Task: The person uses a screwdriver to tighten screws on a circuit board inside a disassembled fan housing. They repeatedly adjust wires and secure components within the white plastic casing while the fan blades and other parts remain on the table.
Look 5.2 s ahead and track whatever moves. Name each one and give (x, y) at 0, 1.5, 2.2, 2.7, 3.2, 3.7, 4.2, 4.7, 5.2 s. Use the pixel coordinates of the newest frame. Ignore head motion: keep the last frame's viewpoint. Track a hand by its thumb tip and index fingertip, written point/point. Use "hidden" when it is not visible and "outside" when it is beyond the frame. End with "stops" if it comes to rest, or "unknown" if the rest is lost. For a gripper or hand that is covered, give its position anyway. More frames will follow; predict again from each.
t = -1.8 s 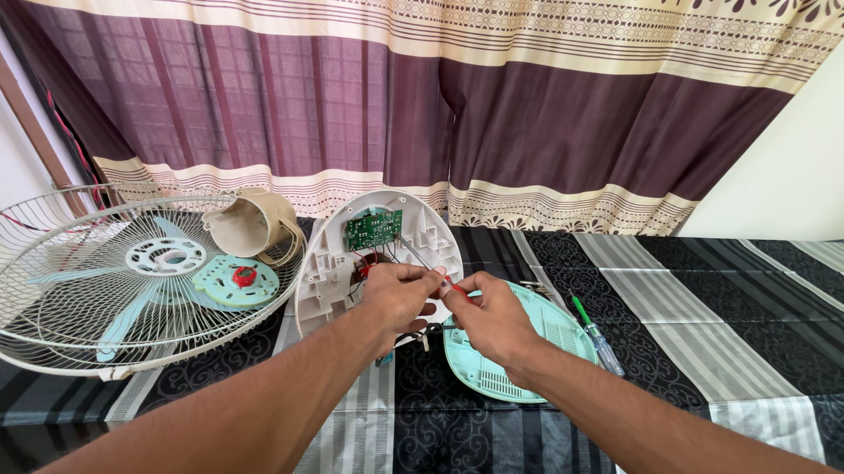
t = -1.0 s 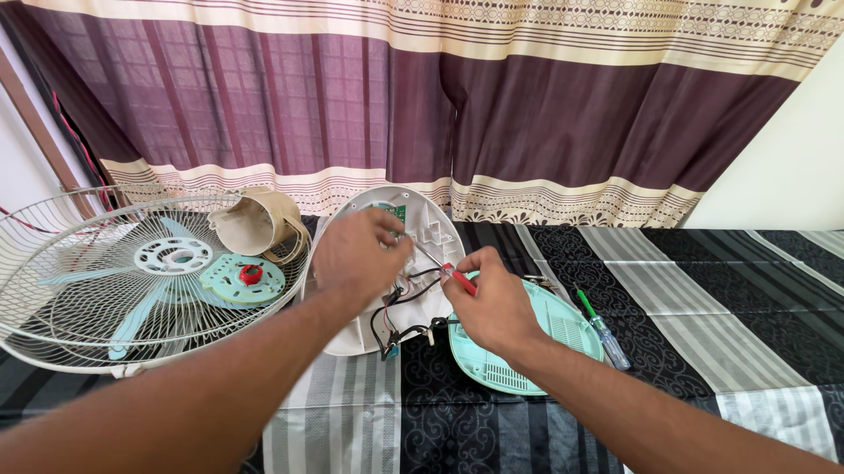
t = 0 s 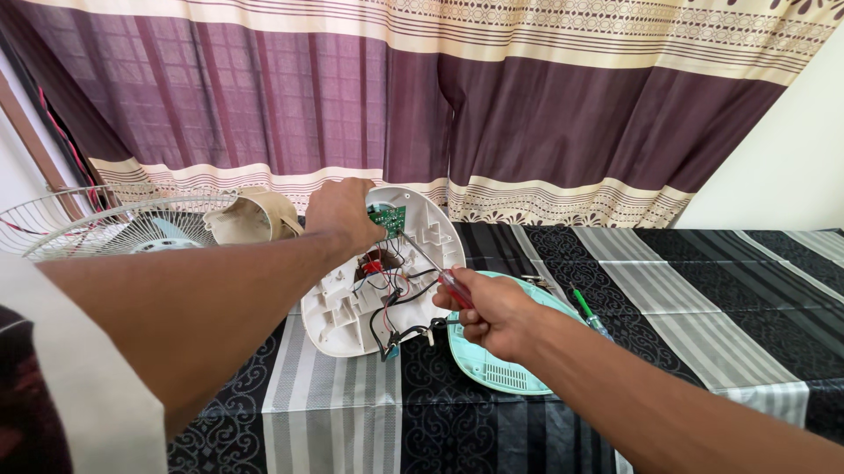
right hand: (458, 271)/(445, 289) (437, 281)/(437, 291) (435, 300)/(455, 291) (437, 268)/(431, 285) (432, 294)/(453, 288) (444, 266)/(439, 280) (432, 297)/(448, 289) (431, 280)/(429, 297) (427, 282)/(435, 296)

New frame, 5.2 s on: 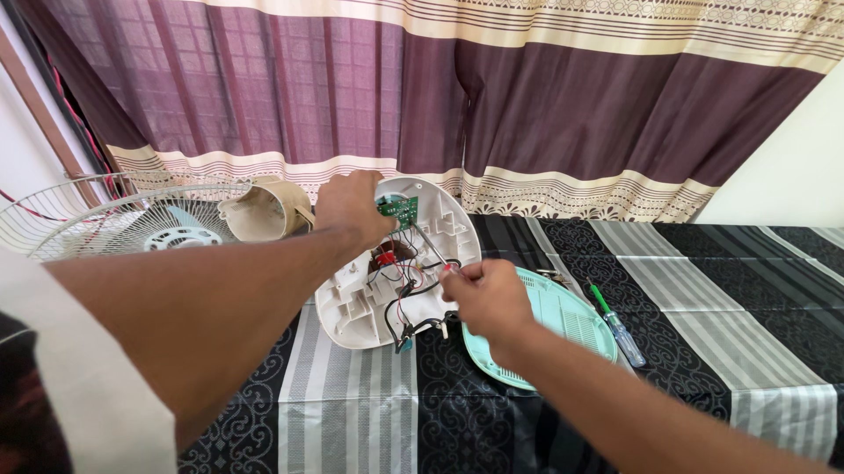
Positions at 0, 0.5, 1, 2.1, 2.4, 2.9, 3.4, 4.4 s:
right hand: (443, 275)/(451, 289) (451, 269)/(454, 280) (462, 255)/(456, 271) (448, 267)/(450, 290) (450, 279)/(474, 279) (453, 267)/(457, 292) (445, 272)/(458, 285) (462, 271)/(471, 300)

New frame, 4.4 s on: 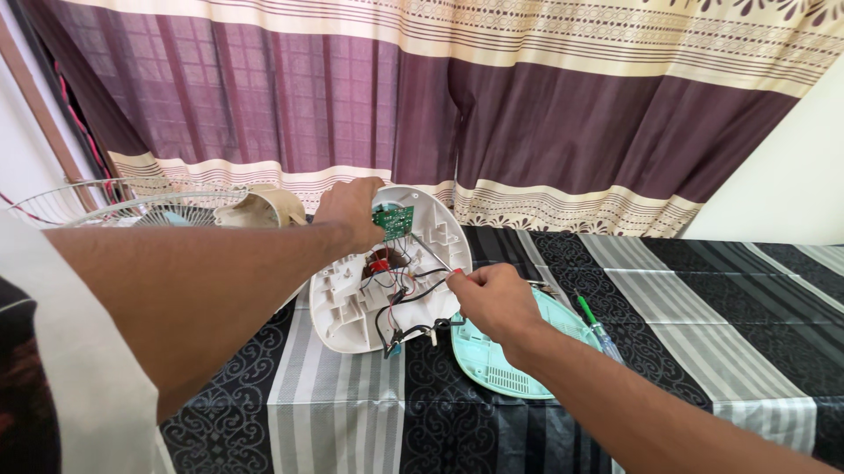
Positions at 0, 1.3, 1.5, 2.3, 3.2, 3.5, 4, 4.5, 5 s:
red-handled screwdriver: (454, 273) (465, 269) (466, 270) (474, 268) (509, 243) (529, 257) (561, 266) (593, 263) (598, 255)
left hand: (376, 233)/(380, 192) (379, 236)/(389, 194) (377, 234)/(389, 194) (371, 229)/(380, 187) (463, 232)/(452, 205) (510, 293)/(499, 267) (546, 299)/(545, 281) (590, 287)/(581, 276) (604, 275)/(595, 268)
right hand: (451, 277)/(459, 305) (461, 278)/(470, 302) (462, 275)/(469, 300) (471, 275)/(479, 301) (509, 245)/(492, 266) (520, 259)/(520, 276) (552, 281)/(549, 286) (586, 276)/(583, 278) (599, 268)/(600, 270)

